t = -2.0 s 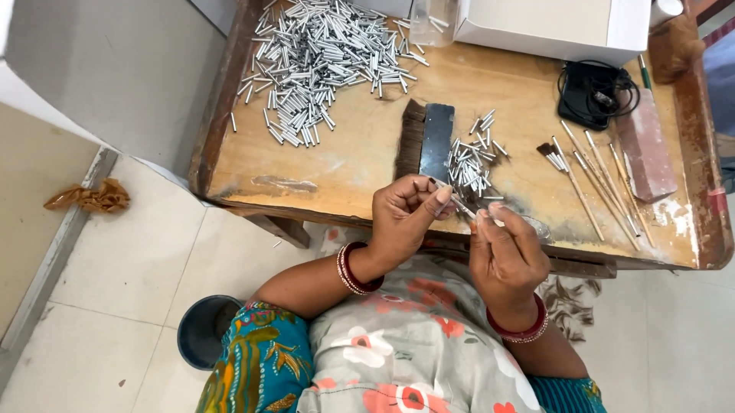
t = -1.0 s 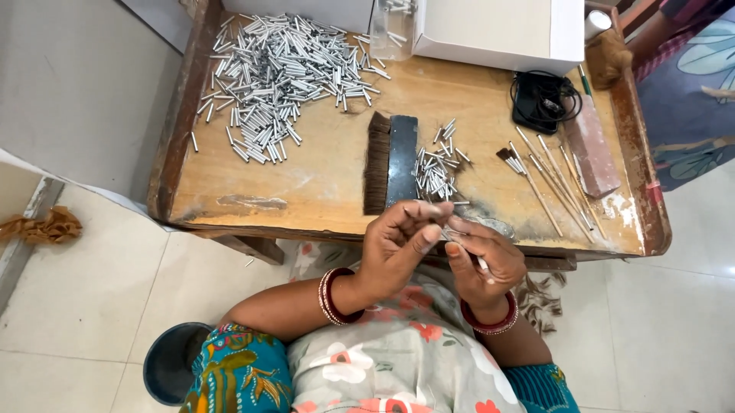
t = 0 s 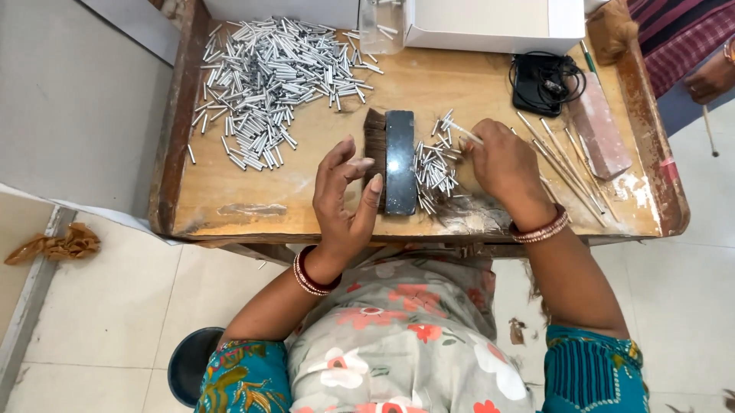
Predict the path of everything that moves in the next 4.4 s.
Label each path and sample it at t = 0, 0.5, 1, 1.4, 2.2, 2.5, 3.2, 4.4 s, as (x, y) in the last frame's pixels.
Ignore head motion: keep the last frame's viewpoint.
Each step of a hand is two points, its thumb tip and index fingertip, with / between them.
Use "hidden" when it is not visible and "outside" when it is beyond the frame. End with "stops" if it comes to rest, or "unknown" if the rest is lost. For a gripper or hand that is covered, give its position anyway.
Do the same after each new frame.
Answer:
thin white-tipped poking stick: (467, 134) (478, 251) (450, 259) (435, 225) (464, 252) (465, 259) (484, 260) (474, 224)
metal ferrule with bristles: hidden (433, 218) (397, 196) (401, 202) (425, 233) (427, 236) (435, 226) hidden
left hand: (377, 178)/(369, 161) (432, 224)/(441, 226) (390, 201)/(397, 196) (391, 203)/(398, 198) (423, 243)/(428, 234) (411, 230)/(418, 229) (436, 238)/(440, 228) (431, 222)/(436, 211)
right hand: (469, 142)/(476, 139) (440, 235)/(450, 231) (414, 256)/(452, 194) (440, 225)/(445, 219) (437, 243)/(441, 234) (436, 246)/(442, 237) (446, 244)/(449, 239) (444, 227)/(452, 220)

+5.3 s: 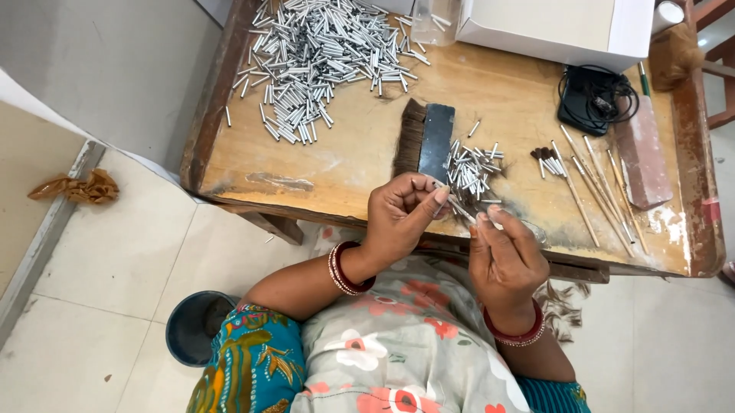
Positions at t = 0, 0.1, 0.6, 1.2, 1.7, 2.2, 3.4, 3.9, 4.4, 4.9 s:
thin white-tipped poking stick: (471, 218) (473, 219) (499, 250) (501, 261) (535, 226) (523, 137) (493, 219) (492, 219) (518, 259) (526, 277)
metal ferrule with bristles: (446, 193) (445, 191) (465, 223) (472, 233) hidden hidden (546, 170) stops
metal ferrule with bristles: hidden hidden hidden hidden hidden hidden (463, 186) (471, 200) (486, 230) (482, 238)
left hand: (440, 193)/(442, 191) (441, 194)/(443, 193) (466, 232)/(469, 224) (450, 223)/(461, 220) (461, 207)/(461, 178) (444, 168)/(441, 152) (456, 185)/(461, 184) (462, 195)/(463, 197) (475, 225)/(479, 223) (467, 222)/(468, 225)
right hand: (475, 222)/(482, 215) (474, 221)/(482, 214) (473, 239)/(477, 231) (474, 244)/(480, 236) (522, 210)/(522, 205) (522, 150)/(525, 141) (499, 224)/(507, 217) (492, 221)/(501, 218) (490, 243)/(497, 233) (487, 250)/(495, 242)

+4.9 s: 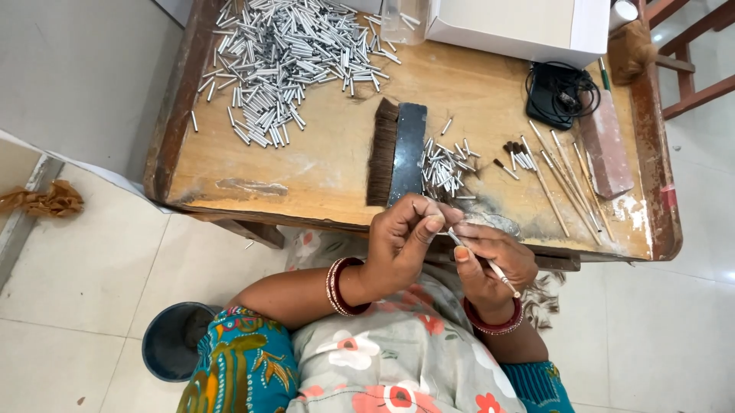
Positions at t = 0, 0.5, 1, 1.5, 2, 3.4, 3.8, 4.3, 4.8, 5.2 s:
thin white-tipped poking stick: (496, 272) (476, 278) (495, 148) (493, 212) (455, 208) (473, 275) (513, 206) (440, 228) (544, 142) (518, 136)
metal ferrule with bristles: (452, 235) (453, 214) hidden hidden hidden hidden hidden hidden hidden hidden
metal ferrule with bristles: hidden hidden hidden (462, 195) (430, 185) (450, 220) hidden hidden hidden hidden
left hand: (437, 220)/(439, 223) (450, 226)/(455, 229) (413, 174)/(406, 155) (450, 204)/(456, 191) (422, 184)/(425, 183) (450, 230)/(453, 233) (440, 194)/(446, 173) (386, 168)/(383, 153) (396, 169)/(393, 158) (398, 172)/(396, 161)
right hand: (458, 247)/(465, 239) (453, 254)/(459, 249) (487, 153)/(487, 150) (463, 210)/(470, 203) (457, 210)/(464, 202) (453, 241)/(461, 237) (497, 187)/(498, 186) (442, 225)/(429, 214) (530, 148)/(542, 139) (505, 146)/(515, 132)

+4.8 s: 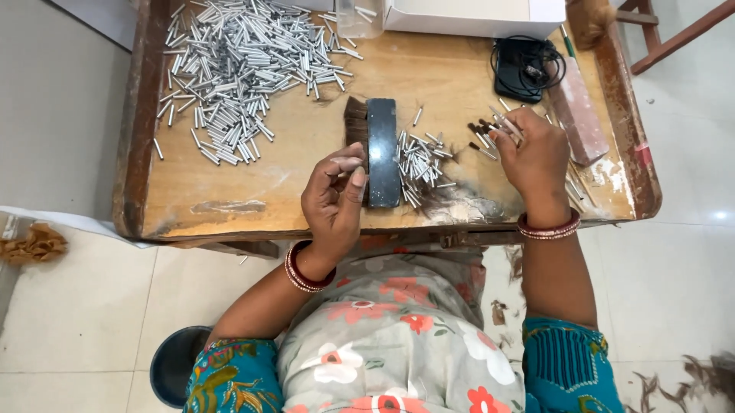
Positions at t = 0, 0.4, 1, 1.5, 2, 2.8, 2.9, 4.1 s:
thin white-tipped poking stick: (508, 124) (482, 121) (504, 141) (469, 188) (427, 197) (467, 248) (469, 251) (420, 103)
metal ferrule with bristles: hidden hidden hidden (433, 183) (398, 175) (426, 223) (426, 228) hidden
left hand: (359, 174)/(355, 162) (363, 176)/(359, 165) (364, 179)/(362, 166) (426, 201)/(431, 187) (390, 173)/(395, 172) (418, 227)/(418, 221) (411, 222)/(416, 220) (365, 171)/(359, 159)
right hand: (495, 131)/(506, 121) (471, 133)/(478, 117) (480, 153)/(495, 147) (437, 193)/(443, 185) (435, 203)/(439, 197) (436, 232)/(441, 223) (437, 236)/(443, 227) (422, 112)/(421, 110)

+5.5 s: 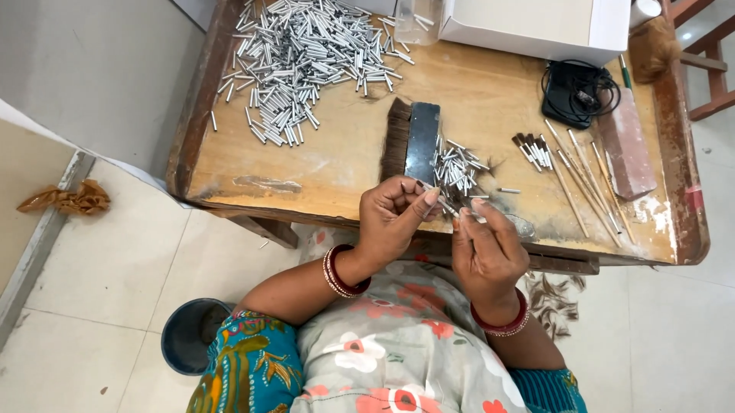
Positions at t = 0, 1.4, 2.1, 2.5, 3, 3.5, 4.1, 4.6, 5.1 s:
thin white-tipped poking stick: (457, 215) (541, 215) (498, 217) (541, 170) (468, 219) (462, 216) (482, 263) (493, 272) (501, 204)
metal ferrule with bristles: hidden hidden (468, 202) (375, 187) (372, 186) (369, 185) (445, 229) (455, 230) hidden
left hand: (428, 194)/(428, 196) (452, 201)/(448, 176) (461, 208)/(462, 200) (366, 196)/(371, 190) unknown
right hand: (459, 217)/(466, 212) (525, 190)/(530, 185) (497, 220)/(500, 210) (527, 204)/(530, 168) (468, 229)/(478, 217) (470, 230)/(479, 222) (467, 246)/(475, 239) (475, 247)/(482, 243) (514, 198)/(521, 187)

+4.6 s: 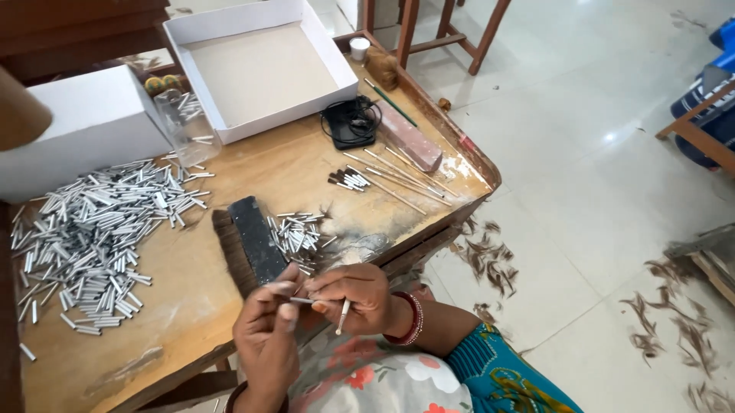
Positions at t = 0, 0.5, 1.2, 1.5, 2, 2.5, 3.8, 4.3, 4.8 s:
thin white-tipped poking stick: (343, 314) (333, 247) (315, 216) (297, 206) (323, 237) (304, 288) (341, 311) (346, 353) (337, 206)
metal ferrule with bristles: hidden hidden hidden hidden hidden (248, 281) (297, 310) (286, 305) hidden
left hand: (279, 303)/(283, 290) (270, 290)/(251, 275) (235, 285)/(228, 279) (237, 280)/(229, 277) (274, 285)/(263, 275) (251, 288)/(256, 281) (276, 315)/(285, 311) (298, 314)/(300, 307) (238, 284)/(216, 272)
right hand: (317, 306)/(319, 299) (339, 236)/(338, 226) (324, 228)/(324, 219) (308, 209)/(308, 205) (305, 252)/(309, 244) (309, 290)/(305, 279) (311, 314)/(315, 301) (318, 327)/(319, 320) (333, 215)/(337, 206)

